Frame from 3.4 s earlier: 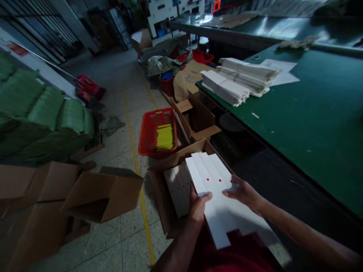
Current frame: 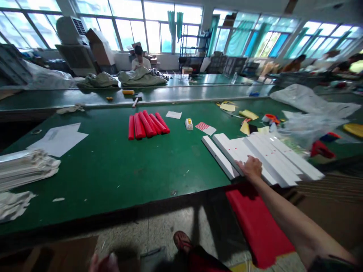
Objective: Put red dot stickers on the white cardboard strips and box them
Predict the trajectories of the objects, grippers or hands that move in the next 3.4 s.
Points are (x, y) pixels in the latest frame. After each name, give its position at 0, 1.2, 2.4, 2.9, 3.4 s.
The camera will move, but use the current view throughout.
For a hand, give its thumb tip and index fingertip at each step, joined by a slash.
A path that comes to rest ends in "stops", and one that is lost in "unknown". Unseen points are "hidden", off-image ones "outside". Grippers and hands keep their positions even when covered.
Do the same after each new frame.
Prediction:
second batch of white red-dotted boxes: (237, 156) (240, 154) (194, 171) (164, 241) outside

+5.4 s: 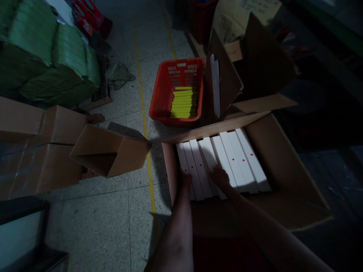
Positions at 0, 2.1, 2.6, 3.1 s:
single long white box: hidden hidden (288, 189) (222, 166)
left hand: (190, 176)/(181, 164) (277, 210)/(269, 200) (189, 230)/(191, 215) (153, 226)/(157, 214)

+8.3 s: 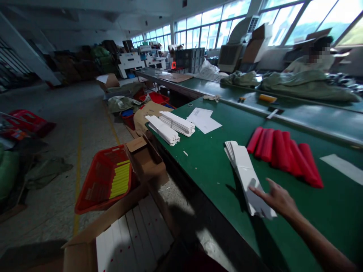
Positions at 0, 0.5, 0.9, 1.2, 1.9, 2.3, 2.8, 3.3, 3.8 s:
bundle of flat white cardboard strips: (247, 178) (251, 204) (262, 230) (265, 236) (267, 232) (263, 232) (263, 233) (267, 232) (268, 234)
thin white tie band: hidden hidden hidden hidden (258, 212) (247, 202) (244, 201) (255, 201) (243, 195)
right hand: (251, 188)/(262, 184) (244, 210)/(263, 211) (248, 231)/(272, 234) (254, 238)/(271, 230) (251, 230)/(258, 206) (255, 208)/(246, 201) (249, 207)/(248, 209) (264, 194)/(262, 196) (256, 196)/(251, 196)

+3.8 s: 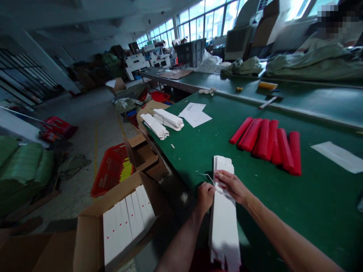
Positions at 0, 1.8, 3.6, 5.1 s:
bundle of flat white cardboard strips: (225, 212) (217, 182) (231, 201) (232, 201)
thin white tie band: (211, 180) (219, 180) hidden hidden
left hand: (213, 189)/(216, 193) (211, 213)/(200, 204) (230, 211)/(221, 209) (225, 203)/(218, 195)
right hand: (217, 179)/(215, 180) (238, 195)/(240, 189) (226, 196)/(228, 191) (226, 195)/(228, 190)

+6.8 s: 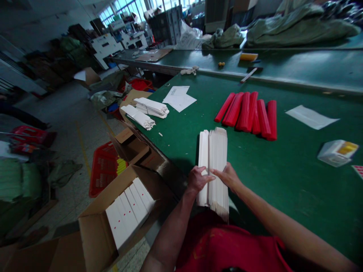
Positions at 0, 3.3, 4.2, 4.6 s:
bundle of flat white cardboard strips: (219, 171) (210, 172) (214, 186) (214, 184)
small stack of flat white cardboard strips: (203, 166) (129, 213) stops
left hand: (215, 177)/(206, 169) (146, 194)/(147, 190) (220, 205)/(215, 188) (218, 204)/(216, 189)
right hand: (210, 169)/(212, 163) (208, 168)/(212, 168) (207, 178)/(212, 173) (208, 178)/(213, 172)

